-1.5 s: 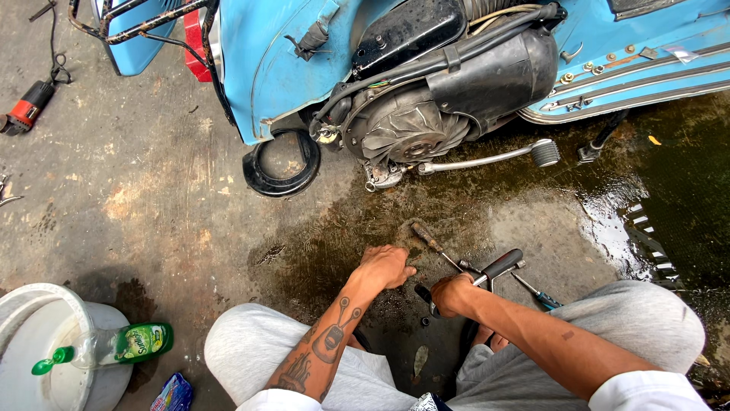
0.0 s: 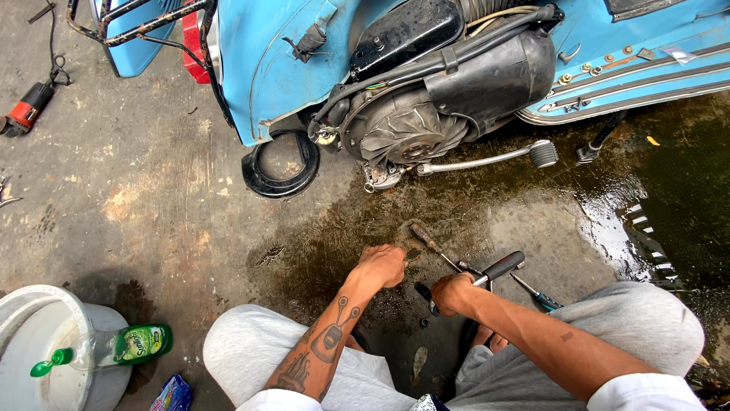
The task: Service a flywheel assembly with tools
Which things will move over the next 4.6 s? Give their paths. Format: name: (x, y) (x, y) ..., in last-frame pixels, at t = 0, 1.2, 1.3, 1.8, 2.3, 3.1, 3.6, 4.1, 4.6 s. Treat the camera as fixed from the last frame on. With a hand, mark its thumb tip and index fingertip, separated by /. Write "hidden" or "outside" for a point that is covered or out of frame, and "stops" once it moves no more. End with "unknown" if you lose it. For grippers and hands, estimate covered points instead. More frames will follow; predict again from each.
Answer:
right hand: (446, 299)/(444, 290) (448, 298)/(446, 290) (447, 296)/(446, 289) (447, 296)/(447, 290) (452, 296)/(450, 291) (456, 301)/(452, 295) (456, 293)/(452, 295) (456, 283)/(457, 290) (459, 285)/(456, 290)

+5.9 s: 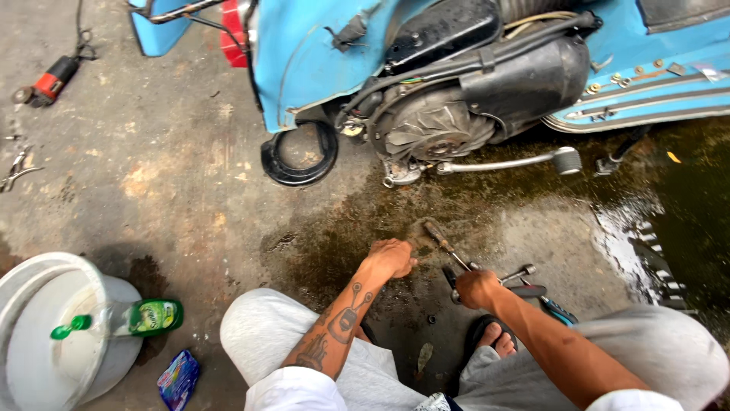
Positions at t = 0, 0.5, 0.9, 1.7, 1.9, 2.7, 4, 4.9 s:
ratchet wrench with black and red handle and socket: (500, 293) (508, 303) (503, 308) (508, 311) stops
left hand: (410, 263)/(402, 258) (377, 270)/(368, 270) (385, 286)/(375, 282) (386, 298)/(380, 298) (390, 301)/(380, 297) (398, 293)/(385, 283) (415, 298)/(410, 296) (407, 295)/(398, 284)
right hand: (466, 289)/(465, 295) (483, 301)/(483, 305) (470, 305)/(470, 307) (424, 317)/(437, 318) (430, 324)/(442, 322) (432, 312)/(440, 308) (428, 311)/(435, 309) (471, 308)/(475, 302)

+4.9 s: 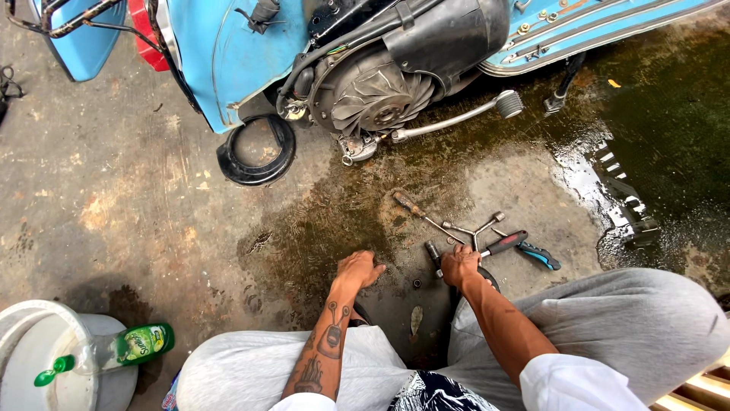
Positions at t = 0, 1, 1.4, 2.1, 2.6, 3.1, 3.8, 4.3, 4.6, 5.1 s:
left hand: (383, 267)/(373, 259) (382, 267)/(372, 260) (381, 267)/(372, 262) (382, 268)/(372, 265) (383, 266)/(371, 260) (380, 272)/(366, 266) (383, 273)/(371, 269) (397, 265)/(380, 273) (394, 269)/(376, 278) (385, 273)/(369, 278)
right hand: (448, 267)/(451, 261) (446, 268)/(447, 264) (446, 268)/(446, 264) (445, 269)/(446, 264) (419, 241)/(427, 222) (379, 164)/(381, 120) (374, 161)/(383, 118) (434, 269)/(432, 250) (407, 269)/(412, 263) (407, 282)/(416, 279)

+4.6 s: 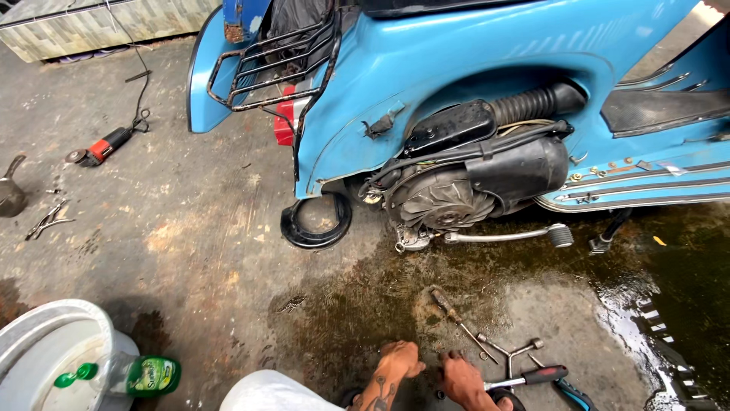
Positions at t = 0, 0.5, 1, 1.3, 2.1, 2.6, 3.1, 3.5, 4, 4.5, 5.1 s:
ratchet wrench with black and red handle and socket: (517, 381) (517, 381) (517, 381) (517, 381) (517, 381) (517, 381) (517, 381) (517, 381) (517, 381) (516, 346) (525, 242)
left hand: (426, 367)/(406, 370) (416, 367)/(398, 369) (415, 370)/(398, 367) (416, 369)/(396, 374) (431, 364)/(421, 354) (418, 369)/(405, 365) (424, 368)/(412, 365) (422, 365)/(412, 363) (421, 368)/(410, 367) (432, 343)/(422, 343) (455, 245)/(456, 237)
right hand: (438, 371)/(443, 366) (433, 387)/(443, 386) (432, 389)/(440, 384) (432, 384)/(439, 384) (440, 369)/(441, 371) (466, 391)/(475, 376) (468, 392)/(479, 373) (465, 394)/(478, 374) (466, 394)/(477, 373) (469, 364)/(473, 349) (474, 264)/(474, 249)

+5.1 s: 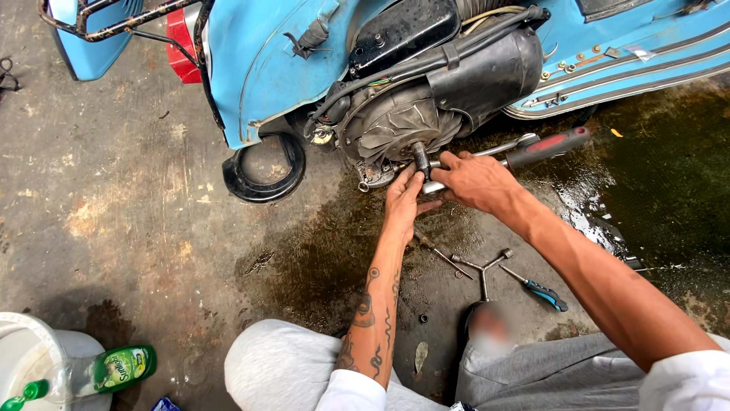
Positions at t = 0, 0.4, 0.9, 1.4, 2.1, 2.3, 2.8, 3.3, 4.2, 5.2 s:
ratchet wrench with black and red handle and socket: (502, 166) (497, 158) (483, 152) (453, 150) (448, 152) (449, 151) (447, 150) (449, 149) (457, 149) (456, 147)
left hand: (422, 178)/(422, 167) (419, 175)/(422, 166) (420, 170)/(423, 161) (416, 165)/(422, 158) (414, 158)/(420, 158) (415, 157)/(420, 157) (415, 156)/(420, 154) (416, 157)/(417, 156) (417, 159)/(417, 160) (417, 156)/(445, 165)
right hand: (445, 197)/(443, 179) (446, 192)/(437, 178) (447, 178)/(440, 172) (460, 92)/(466, 98) (455, 75)/(451, 106) (461, 72)/(463, 108) (470, 70)/(469, 106) (474, 72)/(471, 106) (491, 70)/(484, 104) (488, 66)/(483, 90)

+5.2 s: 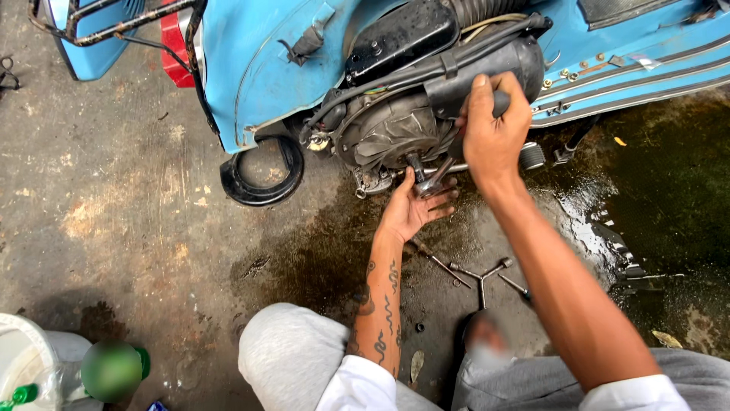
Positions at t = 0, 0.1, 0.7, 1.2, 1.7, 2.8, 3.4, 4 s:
ratchet wrench with black and red handle and socket: (452, 158) (453, 160) (456, 168) (463, 168) (467, 168) (478, 169) (482, 169) (486, 169)
left hand: (412, 167)/(440, 176) (412, 167)/(441, 178) (407, 170)/(422, 170) (412, 171)/(434, 163) (410, 171)/(429, 163) stops
right hand: (482, 79)/(477, 103) (479, 82)/(479, 101) (467, 170)/(481, 139) (455, 178)/(493, 153) (464, 175)/(507, 157) (482, 175)/(518, 144) (490, 174)/(522, 140) (497, 176)/(526, 140)

